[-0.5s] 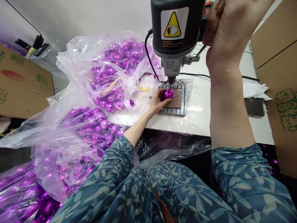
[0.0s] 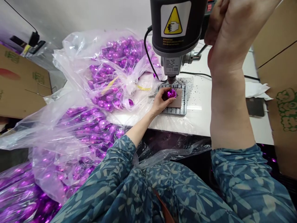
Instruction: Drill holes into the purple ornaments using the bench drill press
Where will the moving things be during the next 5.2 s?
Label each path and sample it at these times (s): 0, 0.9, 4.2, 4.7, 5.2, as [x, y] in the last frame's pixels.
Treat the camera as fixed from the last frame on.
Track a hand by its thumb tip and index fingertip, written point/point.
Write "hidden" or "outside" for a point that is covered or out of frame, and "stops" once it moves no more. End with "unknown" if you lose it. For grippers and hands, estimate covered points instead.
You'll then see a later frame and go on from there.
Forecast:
drill press feed lever: [202, 52] [198, 61] [204, 49] [203, 50] [202, 51]
shiny purple ornament: hidden hidden [162, 90] [169, 91] [172, 94]
left hand: [175, 98]/[171, 89] [175, 98]/[169, 90] [162, 88]/[161, 90] [173, 95]/[167, 88] [175, 100]/[169, 91]

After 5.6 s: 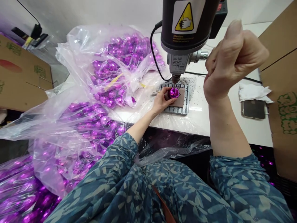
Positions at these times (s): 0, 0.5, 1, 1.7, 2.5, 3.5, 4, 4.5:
drill press feed lever: [207, 58] [205, 61] [209, 51] stops
shiny purple ornament: [174, 93] [174, 93] [174, 93] [166, 141] hidden hidden hidden hidden
shiny purple ornament: [134, 100] [134, 100] [134, 100] [127, 94] [150, 87] [161, 90] [169, 89] [174, 92]
left hand: [178, 99]/[172, 90] [178, 99]/[172, 90] [177, 99]/[171, 90] [130, 95]/[134, 93] [146, 82]/[146, 79] [158, 83]/[159, 83] [169, 87]/[165, 83] [176, 97]/[171, 88]
right hand: [243, 19]/[218, 65] [215, 62]/[211, 82] outside/[241, 21] outside/[240, 0] outside outside/[253, 1] outside/[252, 1] outside

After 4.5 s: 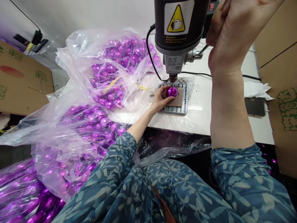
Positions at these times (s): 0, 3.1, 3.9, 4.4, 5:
shiny purple ornament: hidden [135, 69] [141, 86] [161, 89] [170, 91]
left hand: [175, 97]/[170, 88] [143, 76]/[143, 69] [139, 78]/[144, 81] [159, 85]/[159, 84] [172, 96]/[167, 85]

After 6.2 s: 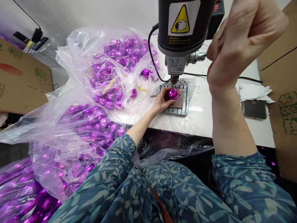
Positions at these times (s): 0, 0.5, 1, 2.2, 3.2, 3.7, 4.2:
drill press feed lever: [206, 55] [204, 59] [202, 60] [209, 45] [209, 49] [208, 49] [206, 53]
shiny purple ornament: [145, 73] [145, 73] [145, 73] [144, 73] [163, 90] [171, 92] [173, 95]
left hand: [177, 101]/[172, 90] [177, 101]/[172, 90] [177, 101]/[172, 90] [150, 73]/[150, 74] [165, 91]/[160, 86] [174, 97]/[168, 89] [177, 100]/[171, 90]
right hand: outside/[227, 41] [222, 45]/[216, 77] [215, 51]/[210, 79] outside outside outside outside/[237, 23]

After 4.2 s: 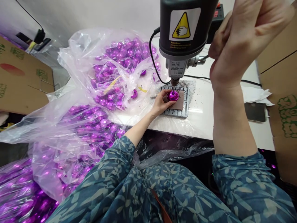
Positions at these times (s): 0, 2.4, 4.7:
shiny purple ornament: [173, 96] [163, 143] hidden
shiny purple ornament: [134, 94] [127, 89] [174, 95]
left hand: [177, 102]/[171, 92] [133, 92]/[137, 88] [176, 101]/[172, 92]

